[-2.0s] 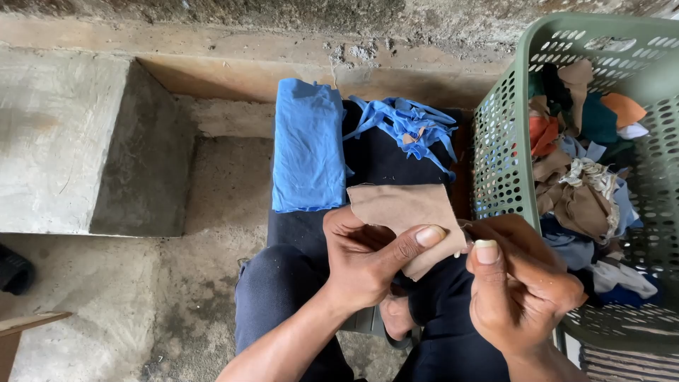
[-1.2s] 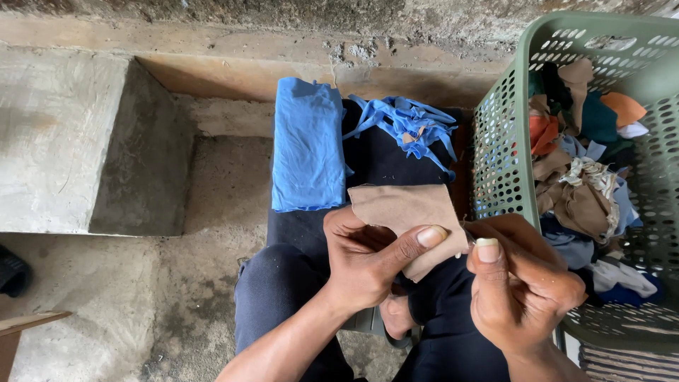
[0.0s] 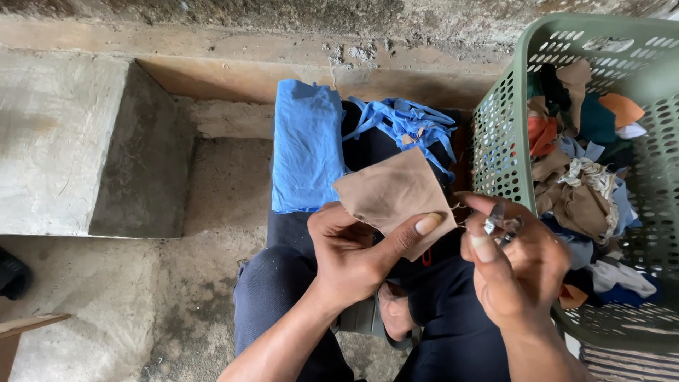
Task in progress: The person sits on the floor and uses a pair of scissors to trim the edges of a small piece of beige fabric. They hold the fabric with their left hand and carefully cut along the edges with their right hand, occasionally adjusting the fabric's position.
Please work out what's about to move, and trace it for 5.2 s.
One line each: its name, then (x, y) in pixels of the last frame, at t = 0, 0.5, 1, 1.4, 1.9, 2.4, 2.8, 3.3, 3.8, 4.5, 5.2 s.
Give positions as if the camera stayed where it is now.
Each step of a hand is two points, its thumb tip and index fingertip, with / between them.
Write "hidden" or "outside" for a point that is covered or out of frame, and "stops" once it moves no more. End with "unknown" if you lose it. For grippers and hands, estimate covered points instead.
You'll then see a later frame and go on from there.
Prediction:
small beige fabric piece: (399, 196) (414, 200) (395, 193) (390, 196) (399, 203) (401, 204) (399, 204) (400, 205) (400, 205) (396, 189) (403, 189)
small metal thread scissors: (501, 225) (516, 222) (486, 231) (463, 227) (468, 223) (466, 224) (467, 224) (466, 223) (466, 223) (496, 216) (505, 218)
left hand: (426, 223)/(397, 244) (445, 229)/(392, 257) (421, 216)/(394, 231) (423, 215)/(386, 245) (432, 218)/(378, 260) (431, 222)/(410, 242) (434, 220)/(393, 255) (433, 222)/(404, 250) (434, 224)/(413, 241) (444, 231)/(416, 232) (448, 232)/(422, 231)
right hand: (478, 234)/(476, 197) (474, 217)/(474, 232) (501, 236)/(473, 208) (477, 226)/(464, 255) (478, 227)/(468, 263) (476, 229)/(466, 262) (475, 225)/(472, 266) (477, 223)/(464, 254) (478, 223)/(465, 254) (464, 228)/(464, 198) (465, 215)/(491, 248)

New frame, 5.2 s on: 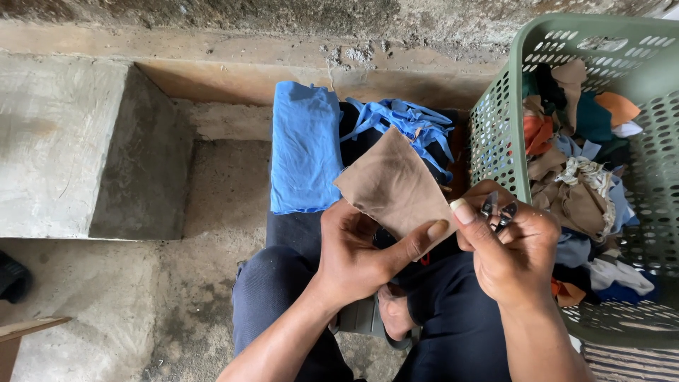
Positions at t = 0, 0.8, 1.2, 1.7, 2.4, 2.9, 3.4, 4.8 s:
small beige fabric piece: (396, 187) (371, 183) (367, 189) (374, 193) (375, 197) (378, 196) (385, 198) (381, 182)
small metal thread scissors: (496, 214) (468, 209) (456, 218) (456, 218) (457, 218) (461, 215) (462, 213) (468, 217)
left hand: (439, 229)/(413, 228) (419, 218)/(397, 222) (421, 220)/(404, 218) (425, 221)/(414, 229) (428, 221)/(382, 260) (431, 222)/(419, 223) (438, 229)/(424, 213) (426, 214)/(420, 208)
right hand: (458, 212)/(484, 244) (483, 209)/(466, 233) (472, 217)/(475, 258) (471, 216)/(479, 262) (468, 217)/(471, 258) (477, 215)/(478, 260) (476, 214)/(463, 240) (428, 246)/(421, 196)

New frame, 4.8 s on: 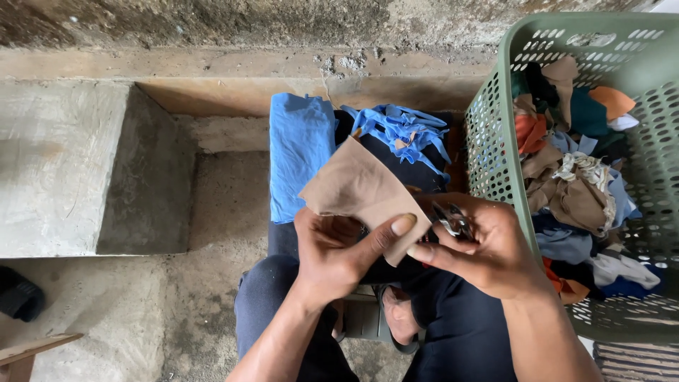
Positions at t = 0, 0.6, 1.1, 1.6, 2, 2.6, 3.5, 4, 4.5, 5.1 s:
small beige fabric piece: (366, 192) (368, 183) (367, 185) (372, 189) (375, 191) (366, 190) (375, 201) (372, 217) (337, 245) (334, 267)
small metal thread scissors: (453, 222) (473, 217) (480, 218) (478, 213) (477, 212) (480, 208) (478, 206) (453, 233) (448, 243) (446, 252)
left hand: (408, 222)/(403, 216) (420, 210)/(369, 246) (418, 213)/(397, 233) (431, 220)/(420, 207) (429, 225)/(408, 230) (420, 224)/(412, 203) (419, 224)/(358, 139) (410, 229)/(398, 193) (295, 250)/(393, 243) (390, 306)/(407, 246)
right hand: (416, 252)/(407, 203) (429, 219)/(452, 236) (440, 210)/(436, 216) (443, 211)/(437, 213) (442, 216)/(436, 224) (447, 220)/(439, 196) (442, 216)/(438, 222) (465, 241)/(456, 217) (456, 253)/(453, 237) (462, 261)/(460, 238)

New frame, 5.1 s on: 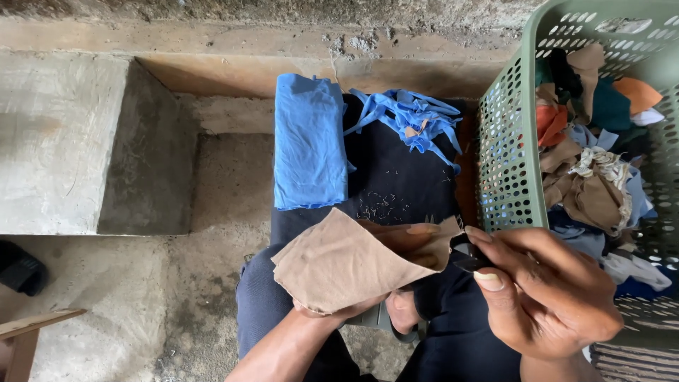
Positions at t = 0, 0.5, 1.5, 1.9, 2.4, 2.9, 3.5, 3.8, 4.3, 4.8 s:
small beige fabric piece: (344, 262) (345, 263) (365, 228) (374, 218) (373, 219) (376, 220) (376, 220) (379, 221) (380, 221) (381, 215)
small metal thread scissors: (469, 255) (466, 253) (487, 238) (473, 238) (471, 245) (468, 244) (473, 244) (467, 247) (464, 247) (502, 234)
left hand: (402, 306)/(421, 242) (430, 260)/(437, 224) (454, 159)/(448, 154) (425, 239)/(408, 226) (423, 243)/(406, 225) (427, 246)/(411, 235) (424, 244)/(410, 231) (430, 249)/(414, 230) (431, 245)/(419, 236) (425, 242)/(411, 218)
right hand: (487, 265)/(485, 239) (477, 264)/(480, 236) (497, 252)/(494, 227) (488, 247)/(485, 227) (485, 252)/(479, 237) (484, 251)/(480, 243) (490, 248)/(483, 240) (485, 252)/(480, 242) (481, 253)/(477, 238) (517, 250)/(477, 206)

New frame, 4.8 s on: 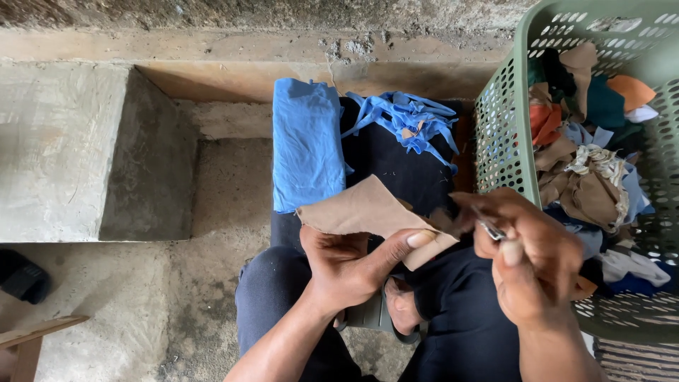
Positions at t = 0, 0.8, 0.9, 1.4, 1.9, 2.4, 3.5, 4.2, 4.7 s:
small beige fabric piece: (375, 213) (376, 194) (383, 196) (391, 199) (385, 197) (387, 197) (379, 207) (382, 215) (379, 214)
small metal thread scissors: (491, 229) (490, 223) (488, 223) (500, 218) (497, 224) (502, 214) (464, 227) (455, 238) (454, 238)
left hand: (417, 238)/(403, 216) (423, 228)/(385, 150) (431, 233)/(393, 152) (436, 239)/(408, 161) (429, 230)/(396, 152) (431, 232)/(400, 155) (414, 232)/(382, 161) (422, 242)/(391, 170) (420, 239)/(390, 173)
right hand: (506, 244)/(467, 202) (447, 229)/(458, 213) (449, 230)/(457, 214) (459, 216)/(463, 229) (449, 224)/(446, 216) (460, 216)/(455, 223) (474, 236)/(463, 213) (471, 245)/(455, 225) (471, 248)/(456, 229)

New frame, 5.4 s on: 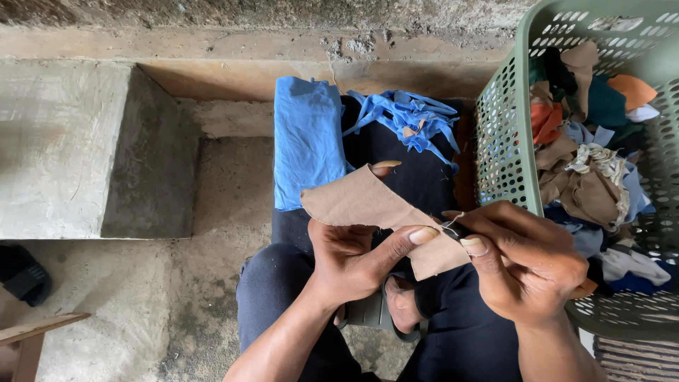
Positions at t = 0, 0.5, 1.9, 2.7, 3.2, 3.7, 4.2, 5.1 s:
small beige fabric piece: (379, 210) (379, 210) (380, 210) (380, 209) (383, 211) (385, 211) (375, 195) (385, 198)
small metal thread scissors: (453, 230) (453, 232) (455, 228) (456, 228) (456, 226) (460, 227) (485, 211) (494, 223)
left hand: (420, 232)/(389, 172) (422, 233)/(389, 172) (423, 234)/(392, 173) (426, 234)/(393, 170) (429, 235)/(399, 174) (429, 236)/(397, 175) (426, 230)/(364, 134) (432, 226)/(369, 123)
right hand: (470, 237)/(459, 225) (472, 238)/(459, 226) (470, 242)/(463, 218) (472, 240)/(467, 215) (475, 237)/(469, 213) (477, 234)/(471, 217) (500, 213)/(472, 196) (452, 217)/(451, 217)

